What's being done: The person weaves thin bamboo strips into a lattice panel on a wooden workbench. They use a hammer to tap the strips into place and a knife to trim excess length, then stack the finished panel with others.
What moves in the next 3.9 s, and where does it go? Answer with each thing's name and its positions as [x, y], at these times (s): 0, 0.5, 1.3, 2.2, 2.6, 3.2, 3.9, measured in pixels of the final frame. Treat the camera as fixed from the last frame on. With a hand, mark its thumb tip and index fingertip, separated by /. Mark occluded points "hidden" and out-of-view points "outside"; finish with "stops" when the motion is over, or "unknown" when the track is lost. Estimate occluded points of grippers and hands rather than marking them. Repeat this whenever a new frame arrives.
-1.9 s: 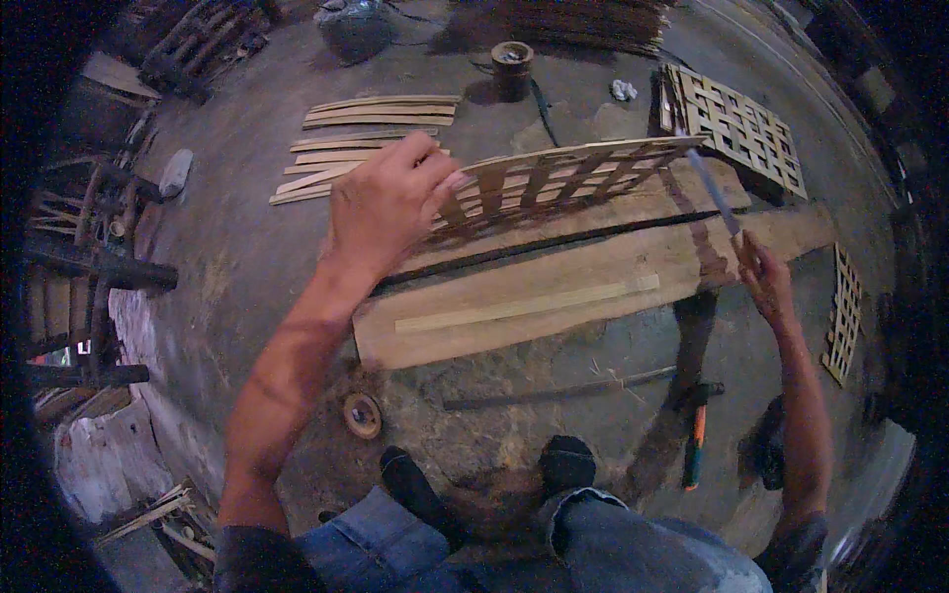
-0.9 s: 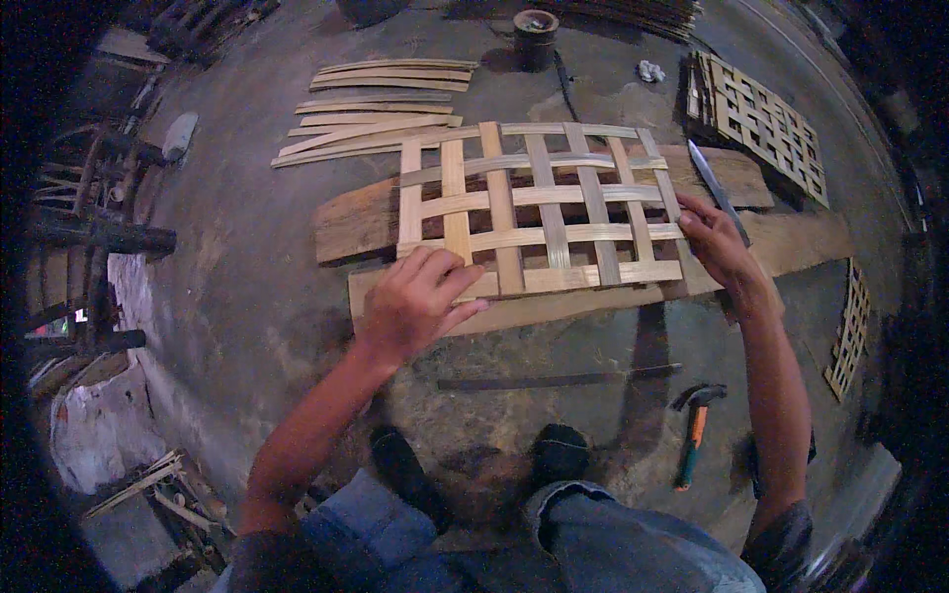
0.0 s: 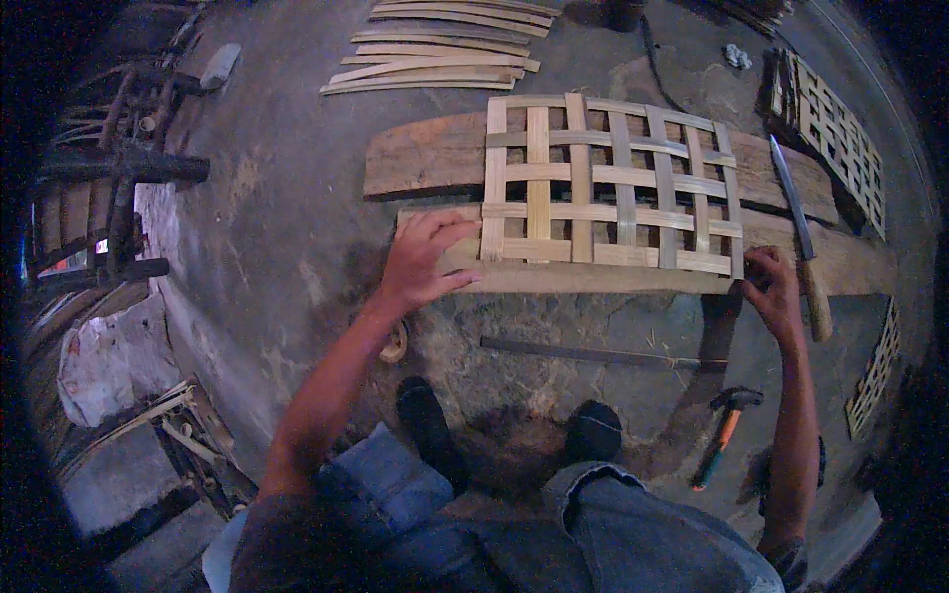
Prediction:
woven bamboo lattice panel: [611, 184] [617, 186] [615, 183] [622, 185] [631, 189] [615, 184] [615, 184]
left hand: [472, 277]/[475, 231] [488, 268]/[505, 234] [488, 266]/[504, 234] [461, 258]/[464, 234] [461, 264]/[458, 233] [487, 266]/[493, 237] [467, 263]/[472, 225]

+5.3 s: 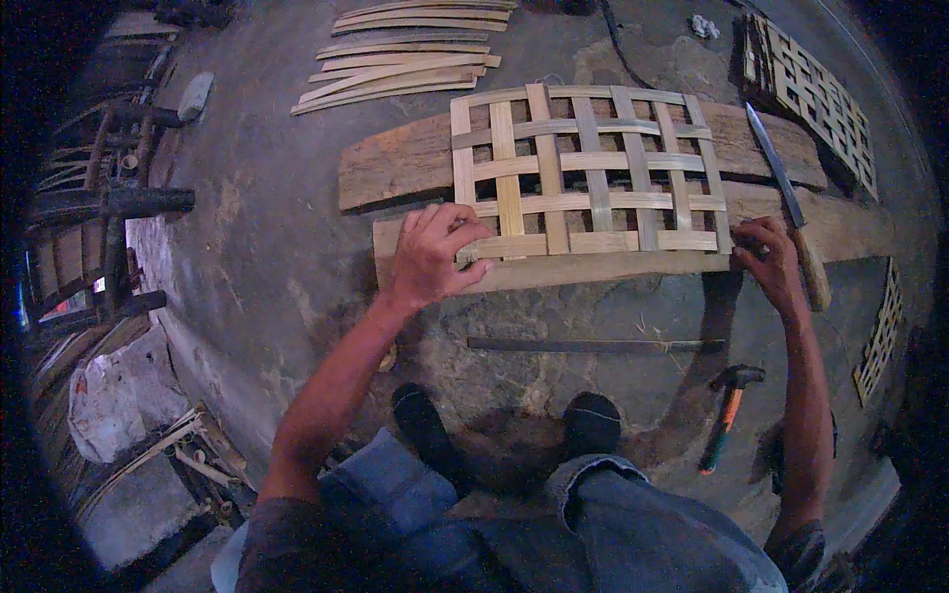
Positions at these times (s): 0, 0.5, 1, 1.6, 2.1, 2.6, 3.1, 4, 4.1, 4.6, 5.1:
bamboo strip with one dark side: [599, 345] [599, 345] [589, 344] [605, 269] [598, 242] stops
left hand: [484, 267]/[485, 235] [473, 270]/[468, 241] [469, 357]/[471, 337] [440, 292]/[438, 274] [452, 259]/[453, 239] [455, 262]/[455, 243] [445, 263]/[445, 241] [463, 265]/[458, 234] [461, 264]/[455, 231] [459, 264]/[454, 227] [448, 265]/[444, 230]
right hand: [739, 257]/[739, 233] [747, 261]/[749, 237] [715, 358]/[717, 337] [753, 289]/[754, 268] [745, 259]/[746, 237] [748, 260]/[747, 235] [747, 263]/[746, 237] [742, 262]/[742, 234] [742, 262]/[742, 235] [733, 260]/[738, 227] [737, 257]/[738, 226]

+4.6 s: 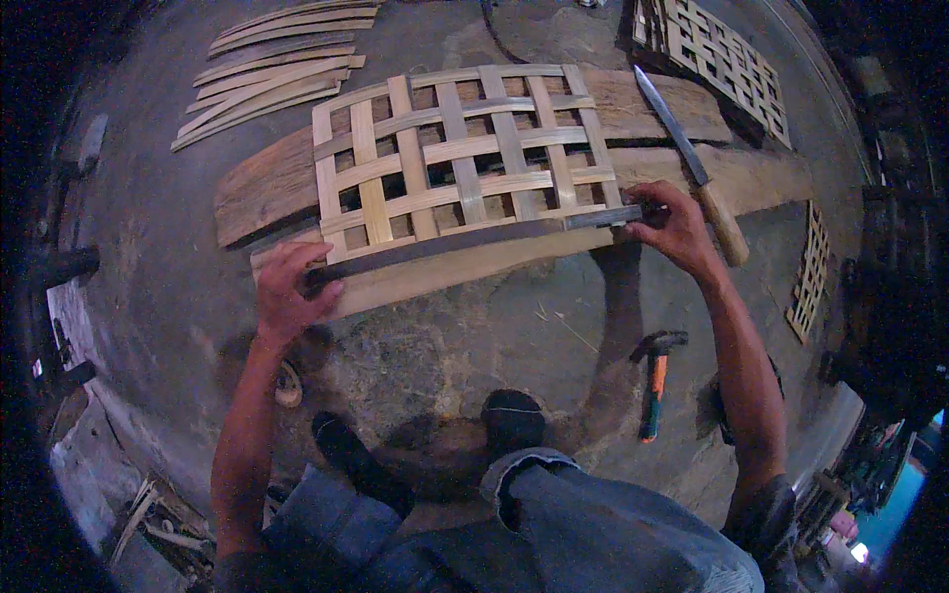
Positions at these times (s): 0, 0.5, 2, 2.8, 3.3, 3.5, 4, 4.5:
left hand: [338, 285]/[325, 248] [328, 288]/[316, 253] [330, 281]/[319, 256] [567, 234]/[574, 206] stops

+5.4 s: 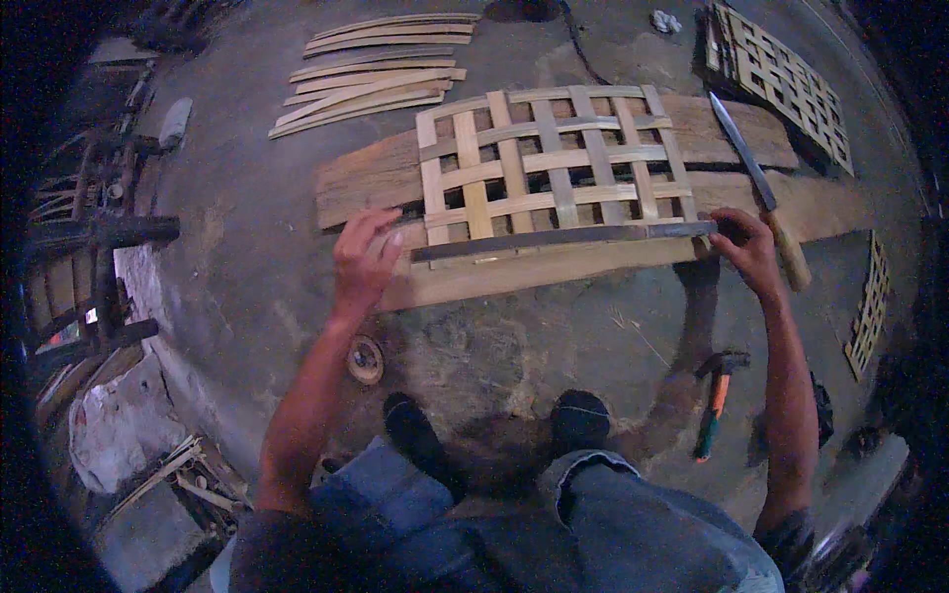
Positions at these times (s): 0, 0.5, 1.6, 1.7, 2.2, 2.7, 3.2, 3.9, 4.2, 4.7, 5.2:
left hand: [405, 240]/[397, 212] [419, 275]/[416, 252] [433, 278]/[423, 251] [433, 278]/[424, 254] [433, 276]/[427, 255] [436, 280]/[426, 255] [434, 277]/[426, 253] [420, 277]/[414, 255] stops

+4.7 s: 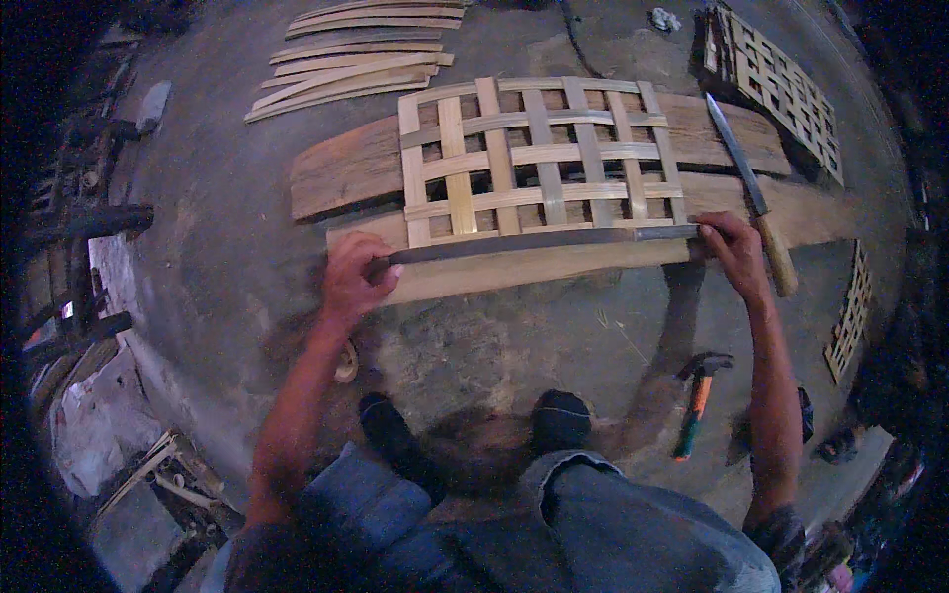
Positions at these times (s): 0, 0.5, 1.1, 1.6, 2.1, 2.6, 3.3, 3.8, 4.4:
bamboo strip with one dark side: [540, 240] [542, 239] [549, 335] stops
left hand: [396, 270]/[385, 253] [396, 271]/[386, 252] [426, 354]/[425, 331] [440, 267]/[441, 238] [443, 270]/[444, 244] stops
right hand: [704, 230]/[697, 222] [704, 227]/[697, 219] [692, 318]/[695, 306] [485, 267]/[478, 239] stops

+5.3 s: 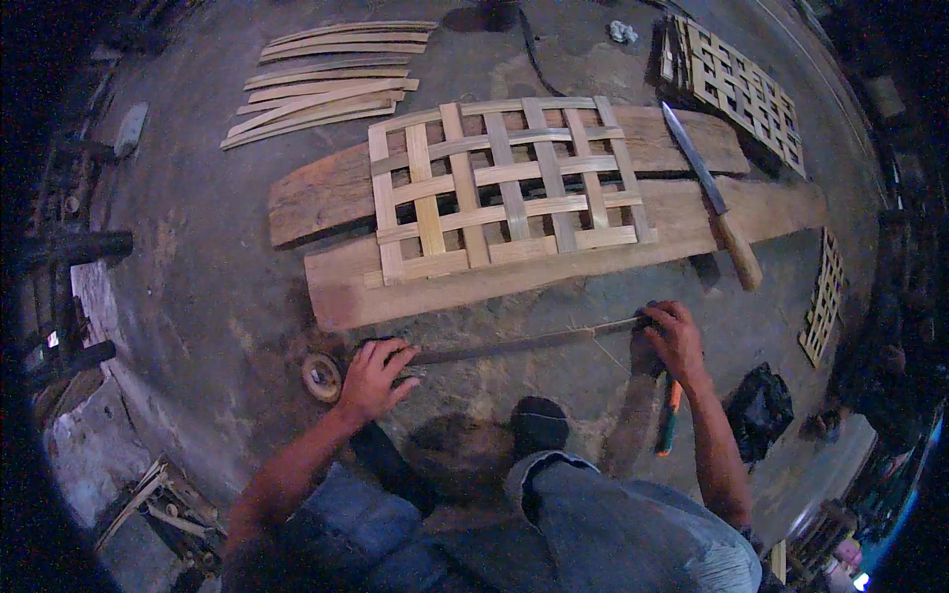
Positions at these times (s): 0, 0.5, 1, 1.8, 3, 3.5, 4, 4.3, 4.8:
woven bamboo lattice panel: [506, 182] [506, 182] [506, 182] [506, 182] [506, 182] [506, 182] [509, 174] [496, 101] [503, 100]
long knife with wooden handle: [715, 196] [715, 196] [715, 196] [715, 196] [715, 196] [715, 196] [711, 198] [730, 202] [601, 177]
bamboo strip with one dark side: [525, 342] [520, 283] [510, 251] [514, 253] [519, 255] [546, 371] stops
left hand: [413, 378]/[415, 353] [368, 322]/[365, 302] [374, 288]/[370, 266] [383, 291]/[380, 269] [375, 290]/[371, 274] [400, 324]/[396, 294] [400, 276]/[399, 247] [369, 147]/[357, 132] [389, 129]/[367, 114]
right hand: [650, 330]/[647, 311] [674, 277]/[674, 254] [666, 245]/[661, 225] [670, 244]/[664, 224] [658, 247]/[653, 227] [698, 314]/[706, 291] [716, 248]/[731, 222] [717, 254]/[738, 232] [652, 296]/[668, 210]

